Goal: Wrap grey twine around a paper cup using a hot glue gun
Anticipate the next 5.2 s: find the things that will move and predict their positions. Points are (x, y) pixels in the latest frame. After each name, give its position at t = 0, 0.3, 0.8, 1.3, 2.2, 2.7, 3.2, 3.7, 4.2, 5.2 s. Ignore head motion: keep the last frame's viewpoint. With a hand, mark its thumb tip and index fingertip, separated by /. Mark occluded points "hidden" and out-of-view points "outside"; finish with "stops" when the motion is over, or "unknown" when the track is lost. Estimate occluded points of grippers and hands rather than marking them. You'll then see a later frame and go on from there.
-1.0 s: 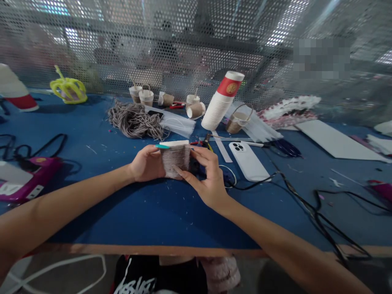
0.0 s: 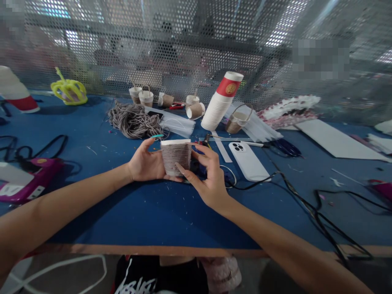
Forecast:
strand of grey twine: hidden hidden hidden hidden hidden hidden hidden hidden (160, 117) (177, 98)
left hand: (156, 136)/(185, 148) (156, 131)/(185, 150) (177, 153)/(172, 141) (179, 160)/(170, 141) (181, 159)/(172, 142) (180, 158)/(173, 144) (180, 157)/(173, 144) (180, 157)/(173, 145) (180, 156)/(173, 144) (170, 101)/(170, 105)
right hand: (182, 170)/(193, 145) (182, 169)/(193, 145) (194, 163)/(197, 144) (161, 128)/(164, 121) (152, 125)/(158, 121) (156, 127)/(159, 118) (154, 130)/(158, 123) (157, 130)/(160, 122) (164, 118)/(162, 116) (183, 97)/(182, 93)

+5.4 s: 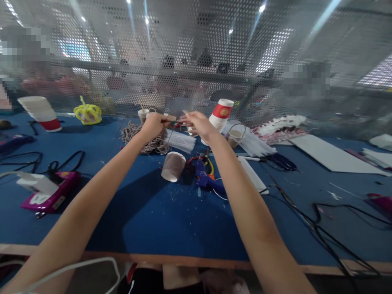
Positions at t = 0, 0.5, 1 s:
left hand: (168, 123)/(171, 125) (172, 120)/(173, 124) (166, 130)/(166, 131)
right hand: (184, 112)/(183, 118) (173, 130)/(177, 129) (183, 110)/(186, 125)

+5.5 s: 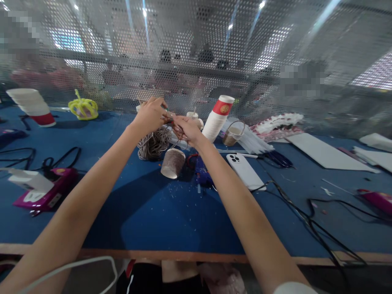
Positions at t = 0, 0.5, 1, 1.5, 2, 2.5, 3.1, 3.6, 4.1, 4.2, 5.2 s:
bundle of grey twine: (153, 140) (149, 140) (148, 137) (137, 134) (137, 134) (137, 134) (146, 135) (141, 135) stops
strand of grey twine: (171, 119) (210, 120) (190, 123) (180, 124) (187, 125) (186, 119) (179, 119) (179, 119) (173, 120) (173, 120) hidden
left hand: (166, 117)/(165, 119) (144, 129)/(145, 129) (144, 132)/(147, 125) (179, 135)/(176, 114) (166, 132)/(168, 130) (181, 141)/(189, 128) (152, 112)/(153, 119) (157, 115)/(158, 114) (168, 120)/(169, 114) (168, 120)/(169, 115) (168, 137)/(171, 134)
right hand: (168, 110)/(178, 125) (221, 82)/(220, 104) (189, 100)/(195, 116) (177, 116)/(179, 115) (187, 106)/(191, 111) (196, 93)/(203, 110) (198, 107)/(203, 113) (195, 120)/(195, 123) (178, 126)/(176, 115) (179, 125)/(177, 114) (202, 163)/(201, 152)

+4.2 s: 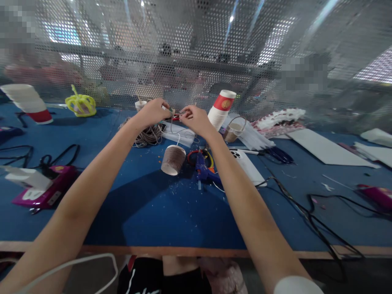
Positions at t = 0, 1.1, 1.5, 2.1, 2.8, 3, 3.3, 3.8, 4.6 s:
twine-wrapped paper cup: (173, 160) (173, 160) (170, 159) (171, 160) (176, 168) stops
blue hot glue gun: (203, 169) (203, 169) (200, 165) (232, 145) (215, 163) (214, 164) (214, 164) (214, 164) (220, 160)
left hand: (169, 116)/(170, 111) (169, 134)/(171, 131) (182, 170)/(168, 143) (184, 170)/(165, 150) (185, 182)/(173, 154) (185, 183)/(174, 155) (185, 183)/(174, 155) (185, 183)/(174, 155) (183, 180)/(170, 153)
right hand: (180, 121)/(177, 110) (203, 160)/(202, 148) (207, 178)/(204, 167) (221, 149)/(220, 157) (199, 169)/(214, 186) (199, 169)/(218, 188) (197, 169)/(217, 188) (198, 170)/(220, 190) (202, 166)/(220, 181)

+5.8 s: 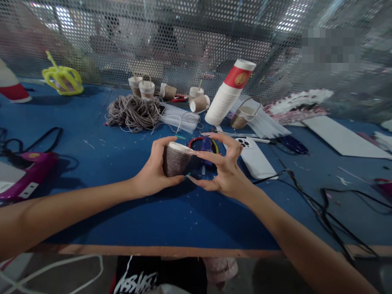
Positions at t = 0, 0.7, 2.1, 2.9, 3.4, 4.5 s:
blue hot glue gun: (206, 152) (206, 152) (209, 154) (253, 137) (228, 157) (227, 157)
right hand: (191, 174)/(193, 152) (190, 183)/(198, 174) (218, 166)/(217, 150) (231, 141)/(233, 153) (209, 162)/(214, 163) (211, 164)/(222, 169)

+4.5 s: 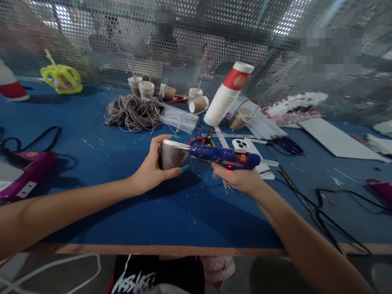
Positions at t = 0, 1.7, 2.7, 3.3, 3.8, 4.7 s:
twine-wrapped paper cup: (175, 156) (171, 154) (186, 172) (185, 171) (181, 164) (178, 159)
blue hot glue gun: (225, 158) (229, 152) (196, 149) stops
strand of grey twine: hidden hidden hidden (163, 121) (199, 114) (204, 144)
left hand: (183, 170)/(169, 139) (181, 167)/(165, 139) (187, 190)/(183, 153) (187, 188)/(182, 153) (187, 179)/(177, 148) (184, 173)/(174, 143)
right hand: (210, 164)/(221, 169) (215, 161)/(223, 168) (171, 130)/(166, 118) (168, 122)/(164, 124) (200, 114)/(205, 131) (214, 148)/(216, 175)

